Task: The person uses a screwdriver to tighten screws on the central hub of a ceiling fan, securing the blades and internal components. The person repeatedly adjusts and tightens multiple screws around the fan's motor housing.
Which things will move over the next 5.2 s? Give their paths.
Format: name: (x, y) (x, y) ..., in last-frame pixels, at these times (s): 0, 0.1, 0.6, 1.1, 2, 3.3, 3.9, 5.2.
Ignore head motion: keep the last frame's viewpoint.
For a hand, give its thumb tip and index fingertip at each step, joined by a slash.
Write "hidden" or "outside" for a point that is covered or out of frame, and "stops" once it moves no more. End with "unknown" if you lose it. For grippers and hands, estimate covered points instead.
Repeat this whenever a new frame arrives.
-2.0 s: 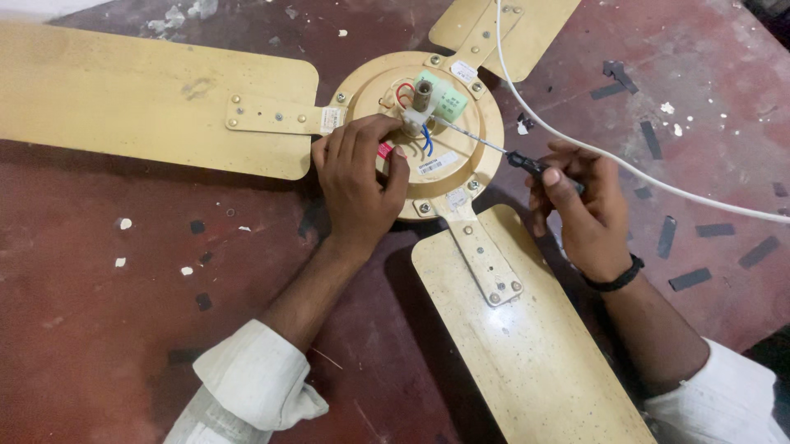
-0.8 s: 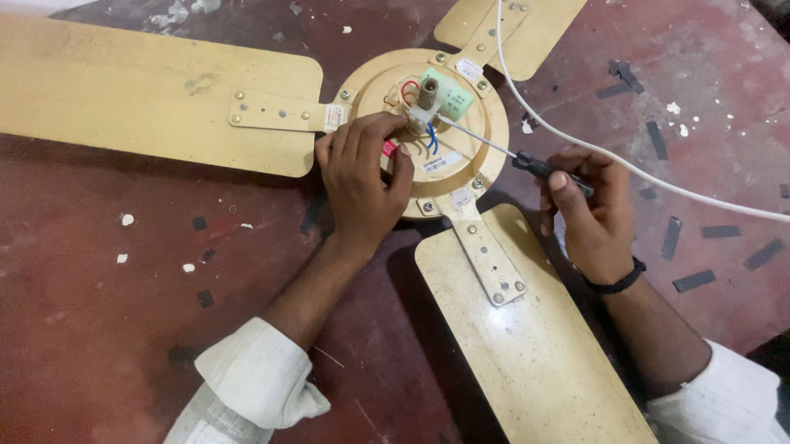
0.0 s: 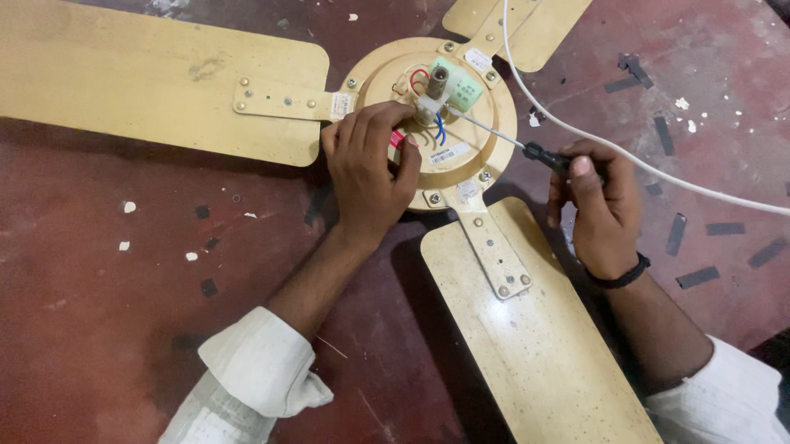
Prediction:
black-handled screwdriver: (530, 150) (531, 155) (537, 146) (538, 145) (533, 145) (527, 153) (525, 170) (549, 175)
green cylindrical capacitor: (458, 85) (458, 85) (458, 85) (458, 85) (458, 85) (458, 85) (458, 85) (460, 116)
left hand: (410, 143)/(408, 116) (409, 144)/(407, 116) (410, 144)/(409, 115) (412, 143)/(411, 116) (410, 144)/(408, 116) (409, 143)/(408, 115) (413, 139)/(406, 106) (437, 127)/(431, 112)
right hand: (582, 167)/(570, 154) (576, 172)/(577, 151) (582, 169)/(579, 143) (582, 170)/(599, 125) (576, 172)/(589, 147) (554, 178)/(572, 144) (535, 190)/(541, 167) (560, 196)/(570, 175)

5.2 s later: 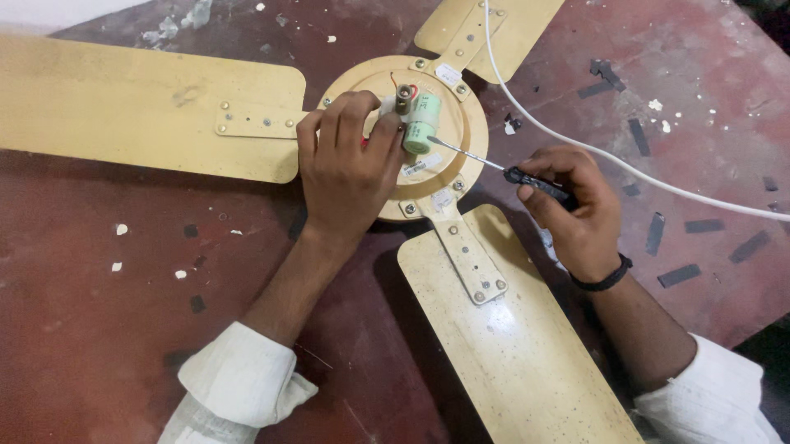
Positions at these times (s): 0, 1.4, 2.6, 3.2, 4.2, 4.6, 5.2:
black-handled screwdriver: (511, 174) (515, 155) (498, 159) (484, 176) (481, 176) (484, 175) (491, 172)
green cylindrical capacitor: (422, 122) (431, 116) (417, 130) (415, 127) (395, 149) (402, 161) (423, 162)
left hand: (401, 133)/(392, 120) (267, 237)/(248, 214) (417, 152)/(395, 138) (419, 152)/(392, 140) (402, 160)/(375, 167) (373, 156)/(373, 170) (421, 122)/(388, 86)
right hand: (523, 194)/(531, 172) (538, 170)/(535, 151) (513, 178)/(506, 150) (491, 198)/(486, 177) (495, 184)/(486, 169) (496, 181)/(490, 169) (498, 183)/(496, 168)

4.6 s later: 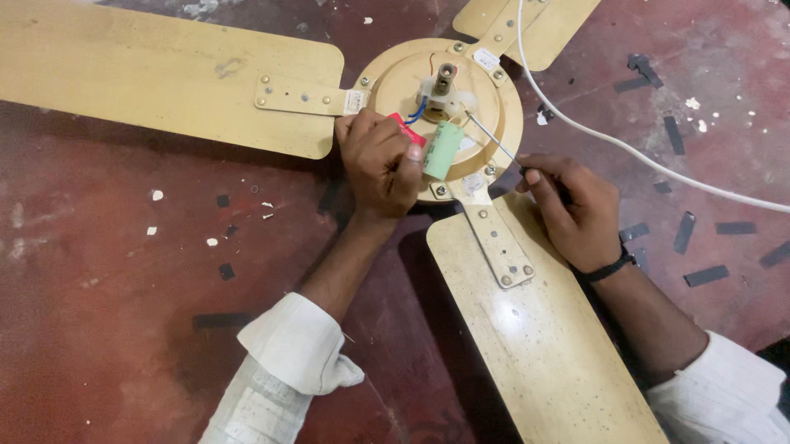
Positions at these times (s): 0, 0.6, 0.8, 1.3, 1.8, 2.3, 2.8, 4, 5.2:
black-handled screwdriver: (521, 168) (527, 165) (530, 163) (543, 162) (557, 158) (509, 123) (511, 135) (519, 121) (526, 127)
green cylindrical capacitor: (442, 149) (458, 153) (462, 149) (492, 146) (492, 146) (481, 137) (484, 168) (459, 115) (484, 103)
white plastic capacitor holder with terminal block: (442, 97) (447, 98) (453, 99) (455, 98) (453, 96) (445, 95) (442, 125) (407, 95) (413, 83)
left hand: (415, 142)/(410, 157) (462, 111)/(430, 74) (451, 97)/(434, 74) (443, 108)/(437, 69) (439, 101)/(434, 68) (424, 94)/(423, 75) (424, 108)/(428, 84) (423, 98)/(403, 52) (411, 140)/(409, 97)
right hand: (532, 175)/(527, 162) (534, 177)/(532, 161) (540, 175)/(534, 159) (532, 174)/(543, 163) (542, 156)/(550, 140) (466, 129)/(467, 85) (464, 144)/(462, 121) (465, 130)/(482, 106) (494, 134)/(509, 108)

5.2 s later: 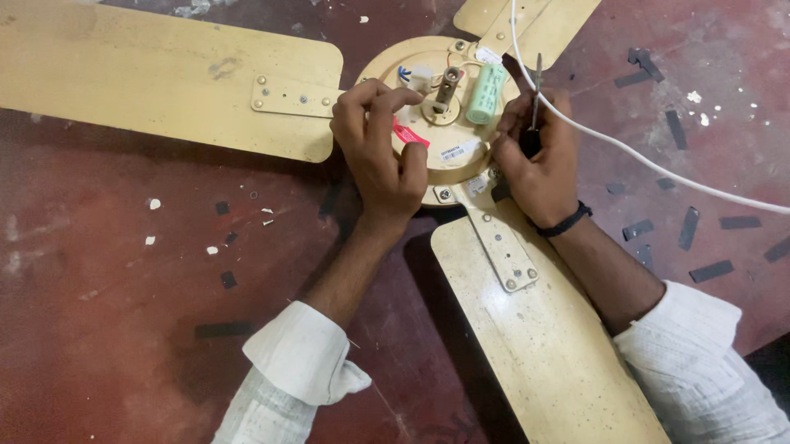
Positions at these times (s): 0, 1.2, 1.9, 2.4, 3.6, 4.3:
black-handled screwdriver: (532, 130) (510, 169) (555, 184) (541, 213) (537, 215) (534, 211)
white plastic capacitor holder with terminal block: (416, 85) (418, 106) stops
left hand: (413, 144)/(412, 99) (426, 187)/(420, 175) (442, 199)/(446, 175) (466, 208)/(462, 171) (447, 217)/(478, 167) (446, 198)/(477, 170)
right hand: (498, 136)/(515, 110) (503, 179)/(501, 161) (551, 184)/(554, 183) (544, 223)/(533, 200) (530, 221)/(541, 224) (538, 228)/(516, 196)

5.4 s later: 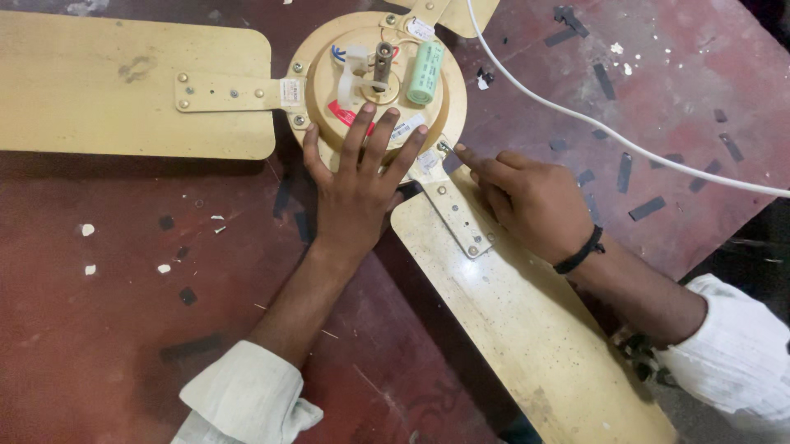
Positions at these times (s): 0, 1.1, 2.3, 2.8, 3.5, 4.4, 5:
black-handled screwdriver: (486, 175) (487, 170) (488, 113) (499, 133) (505, 132) (495, 80) (428, 66)
left hand: (404, 181)/(424, 131) (421, 180)/(425, 136) (414, 166)/(422, 130) (417, 183)/(424, 130) (418, 191)/(424, 131) (416, 179)/(424, 134) (419, 190)/(416, 134)
right hand: (487, 184)/(455, 150) (484, 184)/(454, 149) (490, 114)/(457, 117) (492, 145)/(473, 134) (476, 153)/(462, 135) (477, 122)/(455, 123) (444, 109)/(428, 107)

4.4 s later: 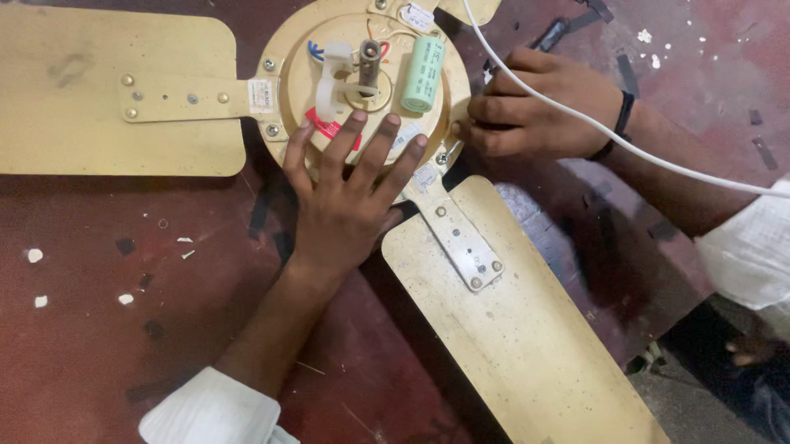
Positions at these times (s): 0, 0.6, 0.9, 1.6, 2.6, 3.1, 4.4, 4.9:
black-handled screwdriver: (511, 76) (430, 59) (461, 65) (530, 169) (526, 156) (532, 145) (532, 169) (614, 86)
left hand: (413, 190)/(423, 142) (417, 203)/(413, 143) (413, 206)/(406, 140) (412, 198)/(411, 137) (414, 193)/(413, 136) (392, 178)/(418, 136) (422, 202)/(409, 139) (416, 196)/(411, 137)
right hand: (487, 126)/(461, 128) (448, 112)/(429, 112) (456, 106)/(425, 111) (534, 186)/(499, 158) (536, 166)/(520, 146) (505, 148)/(536, 139) (600, 140)/(565, 99) (718, 54)/(584, 59)

